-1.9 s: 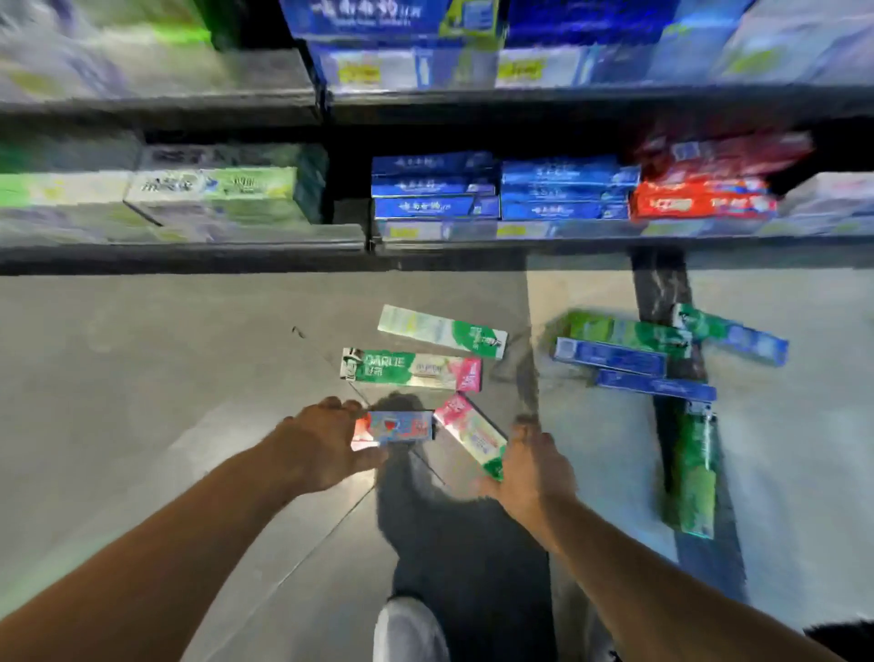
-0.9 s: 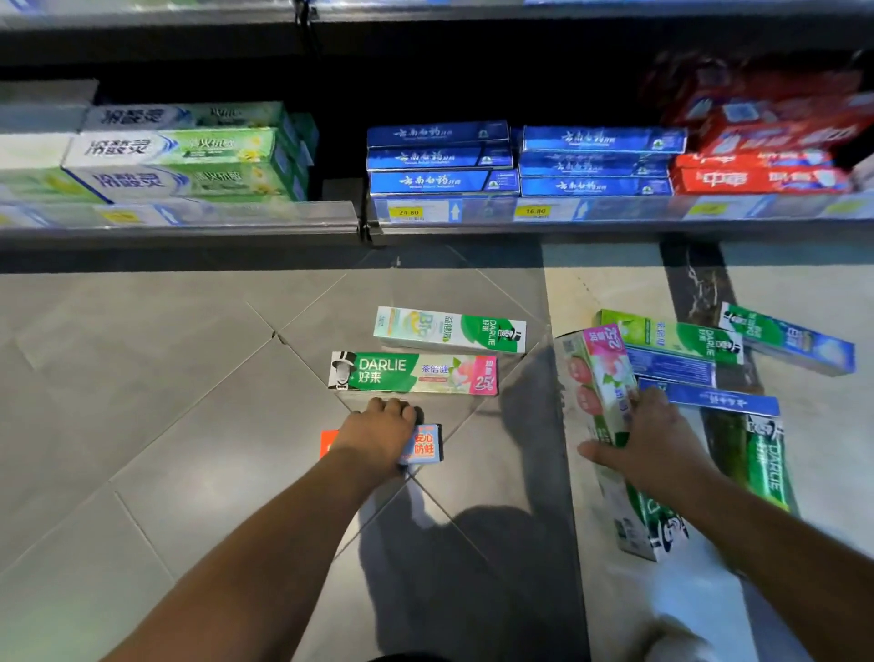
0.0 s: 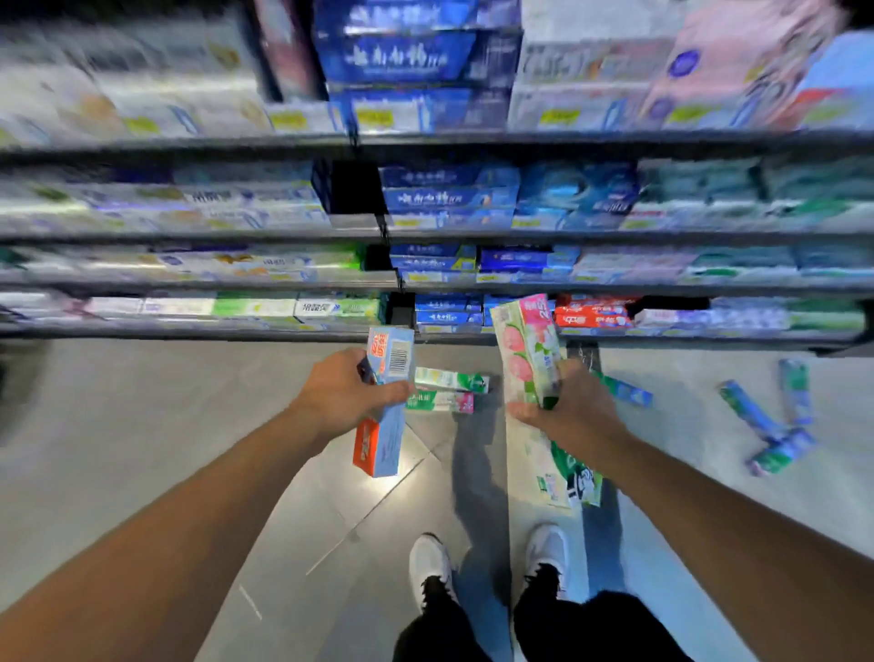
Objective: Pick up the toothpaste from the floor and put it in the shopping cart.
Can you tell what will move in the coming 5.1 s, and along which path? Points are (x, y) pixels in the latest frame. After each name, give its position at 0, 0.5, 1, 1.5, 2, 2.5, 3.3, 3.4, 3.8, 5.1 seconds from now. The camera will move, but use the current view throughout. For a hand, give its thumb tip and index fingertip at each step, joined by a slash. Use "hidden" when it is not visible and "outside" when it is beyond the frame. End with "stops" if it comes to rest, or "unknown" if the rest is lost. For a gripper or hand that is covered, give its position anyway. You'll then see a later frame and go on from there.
light blue and orange toothpaste box: (384, 407) (430, 264) outside hidden hidden hidden hidden hidden outside outside
pink and green Darlie toothpaste box: (542, 397) (851, 313) hidden hidden hidden hidden hidden hidden hidden outside
left hand: (415, 387)/(391, 377) (528, 223)/(458, 203) outside unknown
right hand: (509, 408)/(545, 381) (751, 322)/(840, 270) outside unknown

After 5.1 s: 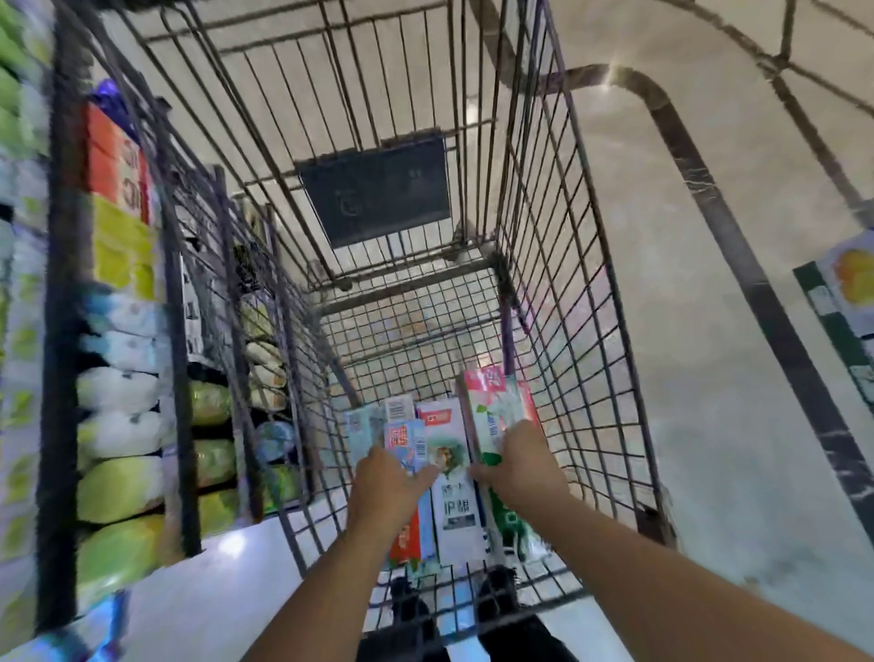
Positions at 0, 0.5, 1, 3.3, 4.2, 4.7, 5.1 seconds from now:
light blue and orange toothpaste box: (412, 491) (386, 469) (372, 456) hidden hidden hidden hidden
pink and green Darlie toothpaste box: (497, 457) (472, 458) (458, 467) hidden hidden hidden hidden
left hand: (432, 462)/(398, 490) (411, 463)/(368, 470) (401, 460)/(333, 456) unknown

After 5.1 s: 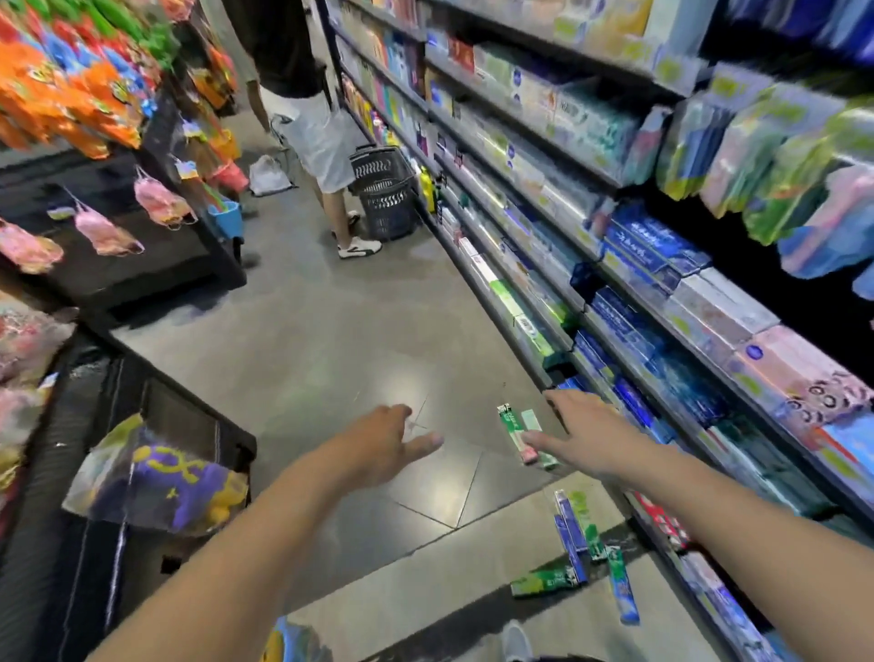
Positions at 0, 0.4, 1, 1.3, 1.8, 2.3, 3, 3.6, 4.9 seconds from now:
pink and green Darlie toothpaste box: (515, 433) (515, 433) (515, 433) (515, 433) (515, 433) (518, 435) (518, 439) (534, 415) (714, 479)
dark blue toothpaste box: (569, 549) (569, 549) (569, 549) (569, 549) (569, 549) (563, 536) (555, 483) (554, 456) (697, 635)
left hand: (441, 435)/(410, 408) (458, 318)/(446, 304) (513, 313)/(517, 305) (523, 364)/(528, 355) (510, 427)/(521, 421) (514, 438)/(532, 431) (513, 441)/(528, 435) (538, 417)/(542, 414) (733, 498)/(749, 501)
right hand: (521, 433)/(544, 389) (510, 329)/(542, 316) (539, 316)/(576, 345) (564, 412)/(577, 417) (560, 493)/(568, 494) (554, 539)/(570, 535) (562, 486)/(565, 488) (561, 461)/(565, 463) outside

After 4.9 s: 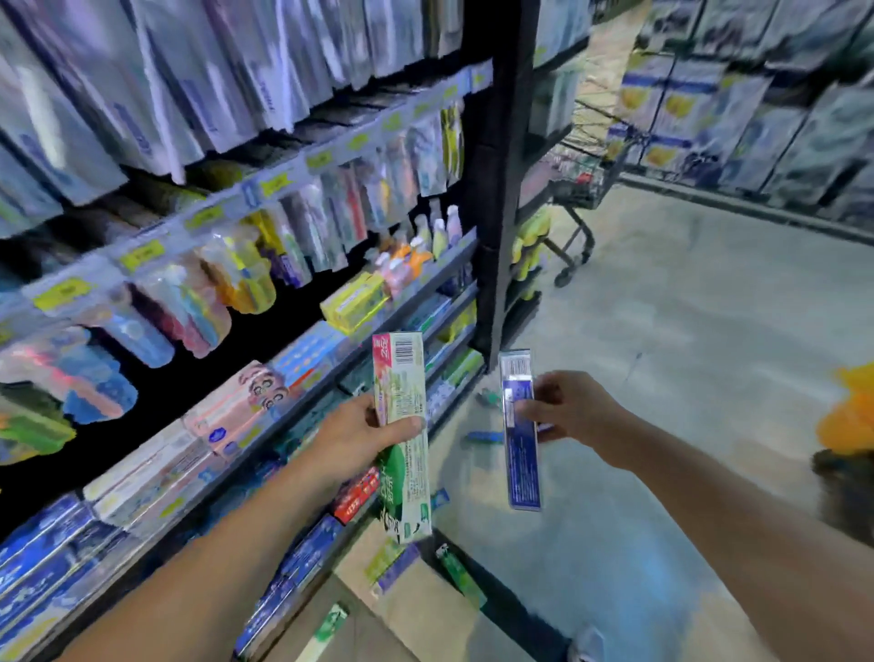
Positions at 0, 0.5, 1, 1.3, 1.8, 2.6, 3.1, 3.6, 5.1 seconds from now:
pink and green Darlie toothpaste box: (403, 437) (634, 289) (676, 202) (690, 159) (718, 111) (626, 77) (586, 123) (583, 170) (580, 177)
dark blue toothpaste box: (519, 430) (724, 307) (742, 219) (753, 173) (766, 120) (649, 84) (603, 129) (595, 164) (595, 165)
left hand: (426, 420)/(408, 415) (657, 273)/(645, 274) (698, 184)/(681, 191) (709, 143)/(700, 146) (732, 97)/(725, 99) (637, 59)/(625, 69) (590, 105)/(578, 115) (584, 150)/(573, 166) (603, 68)/(577, 95)
right hand: (516, 410)/(522, 410) (736, 280)/(734, 283) (751, 193)/(751, 195) (764, 146)/(763, 150) (773, 96)/(772, 99) (649, 68)/(648, 69) (599, 120)/(600, 118) (588, 157)/(588, 153) (603, 73)/(586, 84)

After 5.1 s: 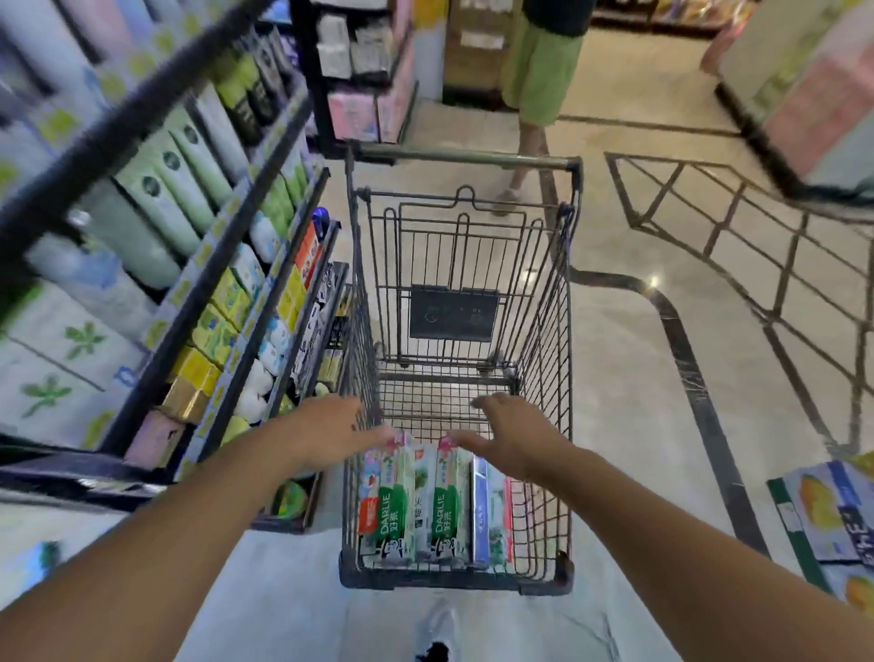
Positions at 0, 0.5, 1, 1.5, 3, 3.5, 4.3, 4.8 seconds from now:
left hand: (401, 430)/(361, 404) (117, 637)/(110, 593) unknown
right hand: (445, 433)/(474, 400) (210, 598)/(275, 487) unknown

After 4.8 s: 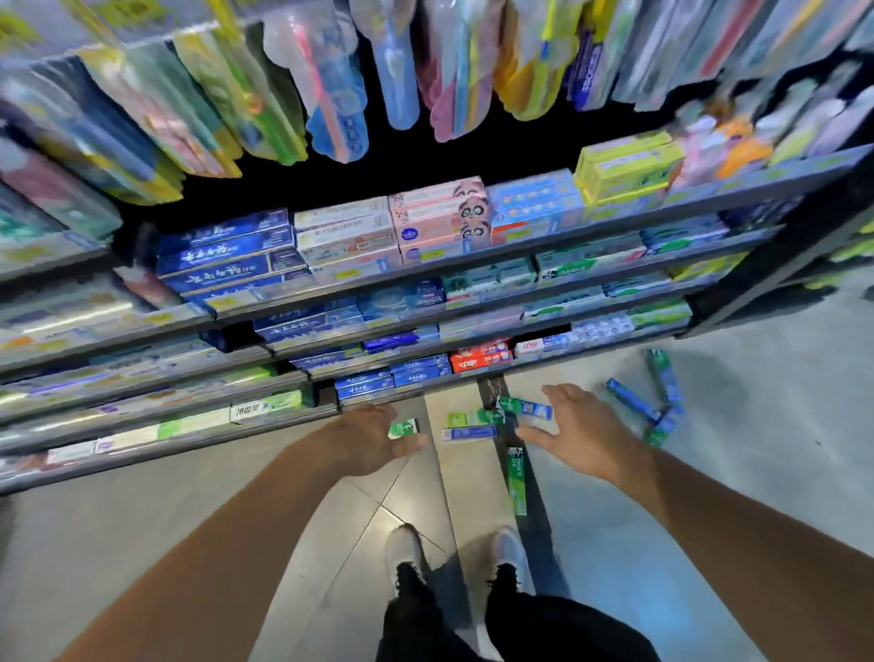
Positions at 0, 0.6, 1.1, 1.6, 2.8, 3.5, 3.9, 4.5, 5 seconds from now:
white and green Darlie toothpaste box: (397, 430) (397, 430) hidden hidden (431, 425) outside outside outside outside
green Darlie toothpaste box: (516, 480) (516, 480) (514, 484) (496, 455) (521, 451) outside outside outside outside
left hand: (429, 435)/(395, 408) (426, 442)/(413, 418) (436, 445)/(426, 433) (425, 441)/(421, 417) (451, 425)/(450, 394) outside outside outside outside
right hand: (516, 425)/(543, 388) (488, 456)/(513, 440) (500, 476)/(522, 468) (491, 457)/(497, 450) (514, 458)/(524, 441) outside outside outside outside

